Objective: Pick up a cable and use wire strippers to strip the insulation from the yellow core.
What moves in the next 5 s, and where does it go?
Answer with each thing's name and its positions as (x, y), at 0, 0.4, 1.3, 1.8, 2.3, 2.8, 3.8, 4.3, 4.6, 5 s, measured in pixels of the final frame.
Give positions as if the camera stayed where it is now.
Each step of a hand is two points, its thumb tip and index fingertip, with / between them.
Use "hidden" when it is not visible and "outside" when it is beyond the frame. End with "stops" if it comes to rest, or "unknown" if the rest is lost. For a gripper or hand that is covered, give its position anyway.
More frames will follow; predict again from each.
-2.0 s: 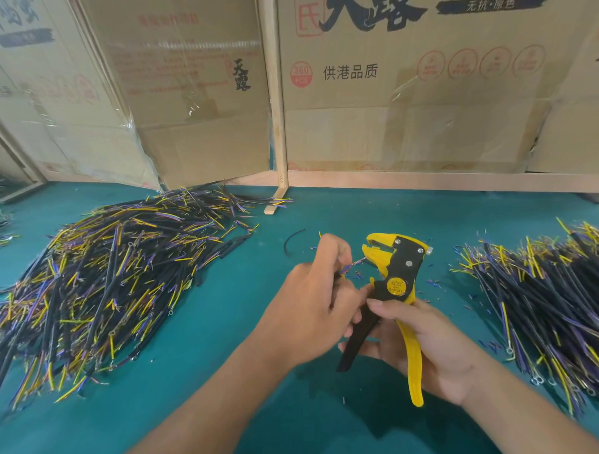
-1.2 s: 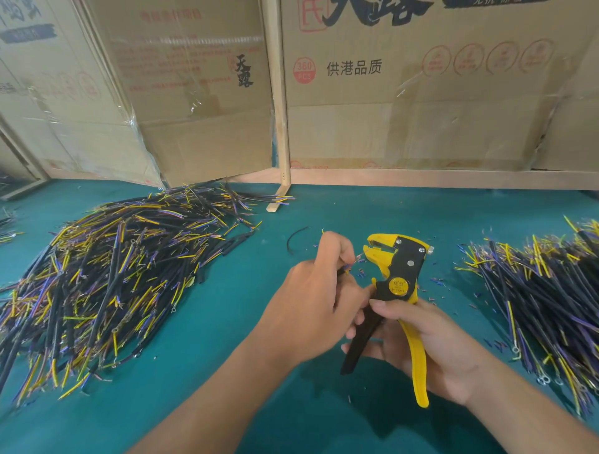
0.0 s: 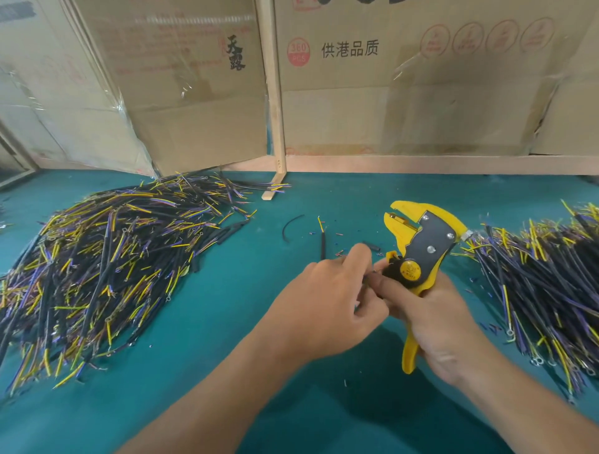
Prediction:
yellow and black wire stripper: (411, 271) (422, 273) (406, 257) (419, 281) (410, 303) (412, 304) (420, 300) (427, 294) stops
short black cable with coloured cores: (360, 286) (350, 277) (333, 286) (307, 305) (311, 312) (316, 312) (321, 271) (325, 273) (322, 270) (314, 264)
left hand: (371, 288)/(360, 277) (372, 277)/(368, 275) (345, 272)/(357, 267) (327, 260)/(334, 255) (341, 268)/(343, 267) (341, 259)/(336, 259) (353, 271)/(355, 277) (352, 269)/(353, 267) (352, 265)/(353, 270) (345, 262)/(343, 276)
right hand: (371, 278)/(363, 278) (375, 278)/(374, 273) (378, 279)/(372, 271) (398, 303)/(367, 300) (385, 328)/(368, 336) (376, 312)/(382, 339) (387, 307)/(393, 336) (392, 299)/(408, 332) (390, 294)/(415, 331) (385, 298)/(414, 335)

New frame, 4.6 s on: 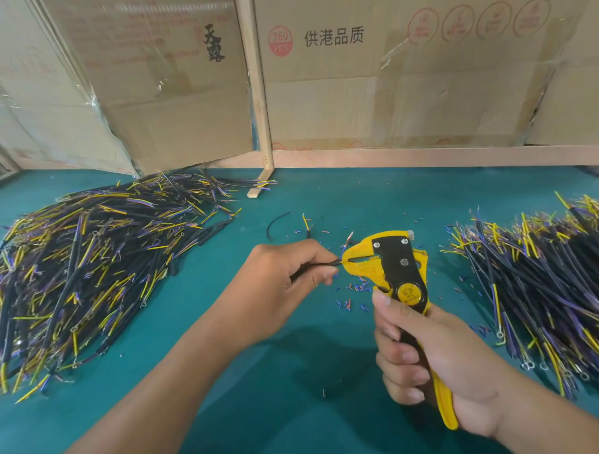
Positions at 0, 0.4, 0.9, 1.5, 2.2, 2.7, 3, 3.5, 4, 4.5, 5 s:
yellow and black wire stripper: (409, 294) (406, 294) (403, 299) (401, 307) (399, 306) (404, 307) (410, 303) (411, 293) (416, 280) (401, 306) (401, 316)
short black cable with coloured cores: (299, 272) (289, 267) (290, 266) (286, 264) (295, 270) (301, 274) (303, 275) (289, 267) (279, 263) (288, 271) (292, 274)
left hand: (330, 267)/(331, 272) (322, 264)/(320, 279) (326, 259)/(322, 267) (322, 254)/(322, 262) (330, 259)/(330, 270) (335, 267)/(337, 276) (336, 271)/(336, 282) (321, 265)/(317, 277) (314, 260)/(304, 271) (327, 279)/(300, 285) (330, 283)/(309, 290)
right hand: (366, 299)/(395, 338) (361, 303)/(393, 342) (370, 313)/(367, 333) (373, 320)/(369, 341) (370, 317)/(365, 342) (368, 309)/(376, 348) (373, 302)/(389, 347) (380, 298)/(396, 342) (386, 286)/(376, 307) (375, 325)/(366, 342) (370, 332)/(373, 358)

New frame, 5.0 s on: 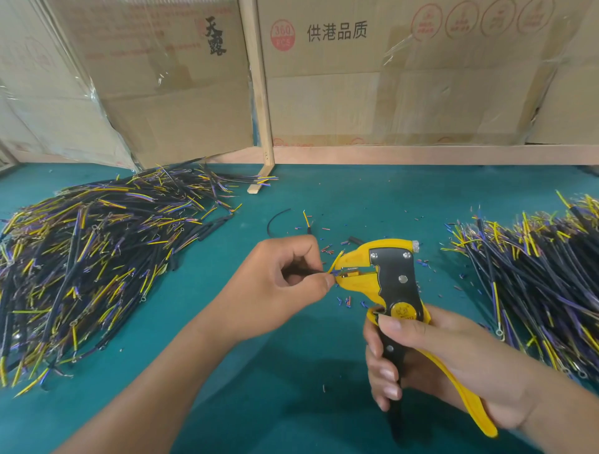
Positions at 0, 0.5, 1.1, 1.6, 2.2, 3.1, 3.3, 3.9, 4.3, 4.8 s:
yellow and black wire stripper: (403, 313) (410, 294) (397, 279) (402, 278) (396, 279) stops
short black cable with coloured cores: (294, 271) (288, 267) (291, 252) (378, 220) hidden hidden hidden hidden hidden hidden
short black cable with coloured cores: hidden hidden hidden hidden hidden hidden (199, 220) (272, 257) (256, 219) (232, 171)
curved black cable with coloured cores: hidden hidden hidden hidden hidden hidden hidden (197, 308) (195, 292) (218, 299)
left hand: (332, 279)/(311, 286) (319, 273)/(308, 281) (310, 252)/(321, 258) (380, 202)/(380, 222) (310, 241)/(284, 254) (194, 225)/(187, 230) (204, 220)/(194, 222) (262, 259)/(242, 258) (248, 229)/(243, 237) (261, 180)/(264, 197)
right hand: (372, 328)/(374, 354) (372, 294)/(393, 334) (374, 299)/(346, 304) (376, 293)/(357, 305) (375, 291)/(356, 305) stops

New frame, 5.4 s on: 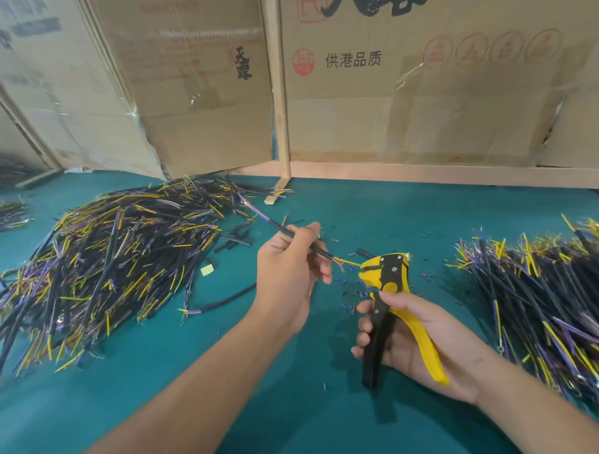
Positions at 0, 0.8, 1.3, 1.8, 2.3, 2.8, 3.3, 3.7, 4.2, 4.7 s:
yellow and black wire stripper: (389, 288) (415, 288) (421, 280) (428, 278) (440, 275) (433, 275) (435, 274) (441, 278) stops
short black cable with coloured cores: (295, 236) (337, 259) (350, 283) (357, 287) (356, 283) (357, 290) (361, 290) (370, 291) stops
left hand: (315, 226)/(312, 244) (359, 245)/(353, 276) (369, 282)/(364, 287) (382, 283)/(380, 301) (383, 279)/(376, 292) (386, 291)/(380, 299) (389, 289)/(389, 291) (391, 290)/(393, 293) (392, 285)/(394, 290) (391, 284)/(389, 290)
right hand: (368, 299)/(353, 314) (379, 302)/(375, 303) (388, 294)/(381, 297) (391, 290)/(382, 295) (399, 286)/(396, 289) (395, 283)/(389, 292) (398, 288)/(393, 292) (398, 290)/(397, 294) (400, 289)/(397, 289) (404, 289)/(396, 291)

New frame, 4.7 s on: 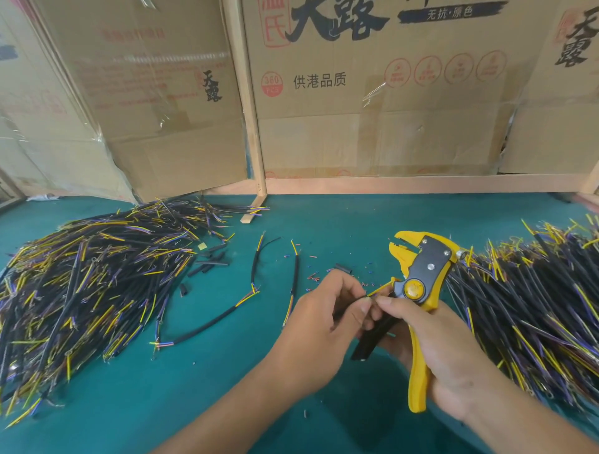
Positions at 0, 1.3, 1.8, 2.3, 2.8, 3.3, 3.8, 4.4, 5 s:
yellow and black wire stripper: (414, 289) (412, 289) (411, 293) (406, 299) (398, 307) (401, 301) (403, 302) (398, 304) (396, 306)
short black cable with coloured cores: (341, 309) (337, 306) (333, 307) (335, 310) (332, 316) (320, 314) (329, 317) (311, 300) (311, 291)
left hand: (365, 301)/(364, 307) (361, 302)/(357, 309) (364, 300)/(358, 308) (361, 308)/(353, 317) (360, 325)/(349, 325) (359, 310)/(378, 305) (365, 327)/(362, 331) (361, 319)/(350, 314) (354, 318)/(343, 313)
right hand: (377, 306)/(371, 308) (378, 300)/(373, 307) (373, 301)/(372, 308) (375, 307)/(368, 319) (367, 319)/(360, 316) (371, 316)/(363, 321) (362, 325)/(364, 328) (367, 320)/(366, 329) (365, 321)/(358, 325)

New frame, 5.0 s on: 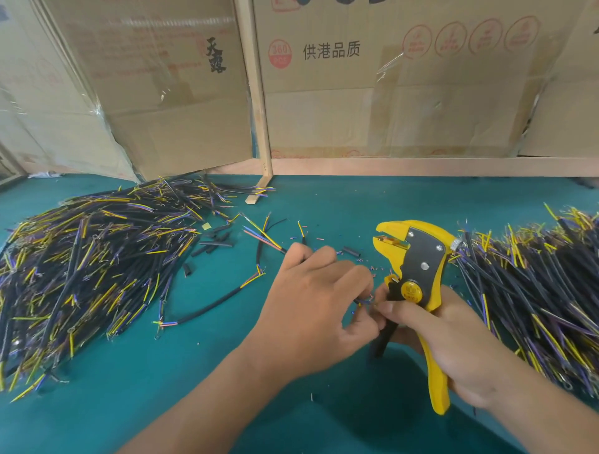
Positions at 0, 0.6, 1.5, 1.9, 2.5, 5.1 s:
yellow and black wire stripper: (411, 291) (428, 274) (402, 301) (401, 306) (407, 307) hidden
short black cable with coloured cores: (320, 273) (296, 260) (293, 253) (294, 256) (302, 261) (304, 275)
left hand: (365, 303)/(354, 297) (329, 276)/(323, 270) (327, 257)/(326, 255) (328, 260)/(330, 259) (330, 279)/(334, 253) (331, 287)/(329, 257)
right hand: (377, 306)/(370, 309) (382, 294)/(385, 294) (377, 331)/(366, 332) (373, 331)/(371, 340) (374, 312)/(388, 348) unknown

